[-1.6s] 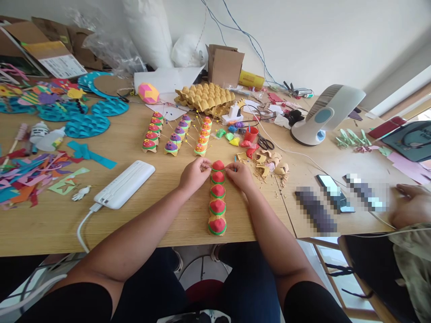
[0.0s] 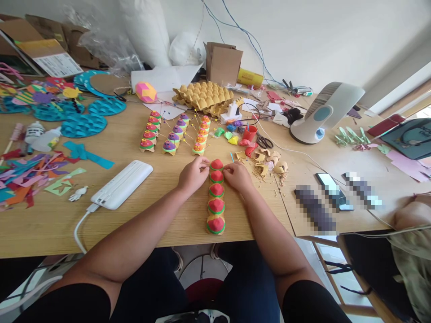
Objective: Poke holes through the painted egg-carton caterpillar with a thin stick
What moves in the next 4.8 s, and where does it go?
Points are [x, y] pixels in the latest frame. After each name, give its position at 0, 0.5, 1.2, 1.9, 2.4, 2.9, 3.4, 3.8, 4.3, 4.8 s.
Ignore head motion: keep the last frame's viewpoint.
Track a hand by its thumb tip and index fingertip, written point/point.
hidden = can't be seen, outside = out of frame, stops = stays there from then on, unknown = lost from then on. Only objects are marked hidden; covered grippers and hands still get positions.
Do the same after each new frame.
red and green egg-carton caterpillar: [216, 197] [217, 192] [218, 194] [220, 196] [220, 194] [218, 189] [216, 188] [216, 189] stops
thin blue stick: [232, 158] [236, 153] [235, 152] [236, 153] [236, 152] [235, 151] [227, 158] [225, 163] stops
left hand: [208, 168]/[209, 163] [212, 160]/[206, 158] [216, 164]/[207, 158] [214, 164]/[207, 157] [209, 160]/[206, 157] [212, 163]/[215, 160] [210, 162]/[213, 158] [212, 162]/[215, 160] stops
right hand: [224, 170]/[222, 171] [223, 163]/[221, 162] [222, 163]/[221, 164] [224, 165]/[222, 165] [224, 163]/[224, 164] [228, 159]/[225, 161] [227, 158]/[231, 166] [222, 163]/[224, 171] stops

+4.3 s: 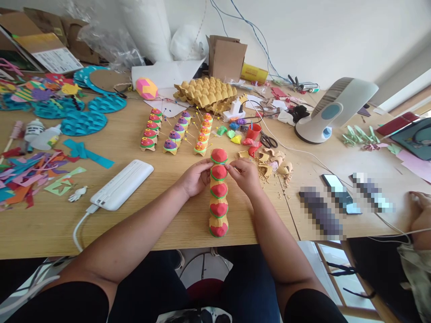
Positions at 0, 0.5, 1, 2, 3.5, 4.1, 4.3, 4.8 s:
red and green egg-carton caterpillar: [219, 192] [219, 193] [218, 194] [215, 194] [210, 196] [209, 199] stops

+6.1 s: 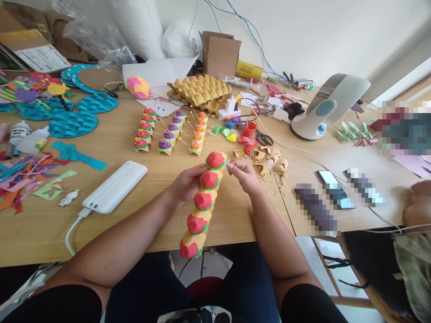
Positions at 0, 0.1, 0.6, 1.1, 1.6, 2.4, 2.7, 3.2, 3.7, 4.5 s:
red and green egg-carton caterpillar: [203, 203] [203, 203] [204, 203] [205, 202] [212, 192] [214, 193] [214, 193] [214, 197] stops
thin blue stick: [228, 164] [228, 164] [228, 163] [230, 161] [232, 154] [236, 149] [228, 156] [224, 162] [225, 165] [228, 166]
right hand: [227, 164]/[232, 176] [227, 164]/[232, 176] [228, 162]/[233, 174] [231, 159]/[236, 173] [231, 154]/[233, 166] [235, 152]/[231, 155] [230, 157]/[232, 162] [224, 160]/[228, 164] [222, 163]/[227, 166] [221, 165]/[226, 167]

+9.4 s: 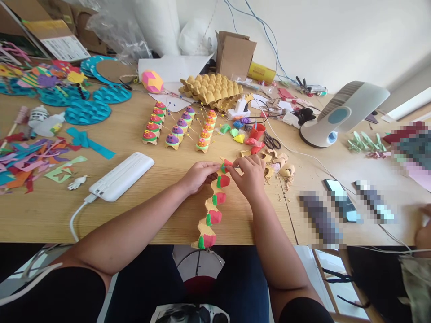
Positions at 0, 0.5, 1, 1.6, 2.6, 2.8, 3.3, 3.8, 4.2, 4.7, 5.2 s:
right hand: [230, 165]/[233, 169] [229, 164]/[233, 168] [229, 164]/[235, 169] [231, 164]/[236, 169] [233, 164]/[239, 169] [233, 165]/[240, 169] [234, 165]/[241, 169] [236, 162]/[244, 167] [233, 163]/[242, 168] [229, 166]/[235, 170] [229, 164]/[235, 170]

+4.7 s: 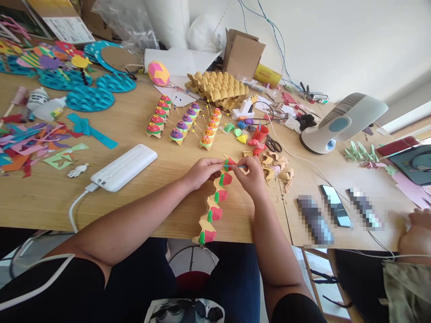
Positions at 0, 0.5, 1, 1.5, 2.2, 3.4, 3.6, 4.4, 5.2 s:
red and green egg-carton caterpillar: [217, 199] [218, 200] [218, 202] [217, 199] [217, 200] [218, 200] [219, 201] [218, 203] [221, 191]
thin blue stick: [237, 165] [237, 165] [239, 167] [240, 166] [241, 166] [241, 166] [241, 165] [243, 164] [266, 167]
right hand: [232, 165]/[238, 169] [233, 164]/[238, 169] [233, 164]/[239, 170] [234, 164]/[240, 170] [234, 164]/[240, 169] [234, 163]/[240, 168] [234, 163]/[241, 168] [238, 162]/[246, 167] [255, 150]/[253, 166]

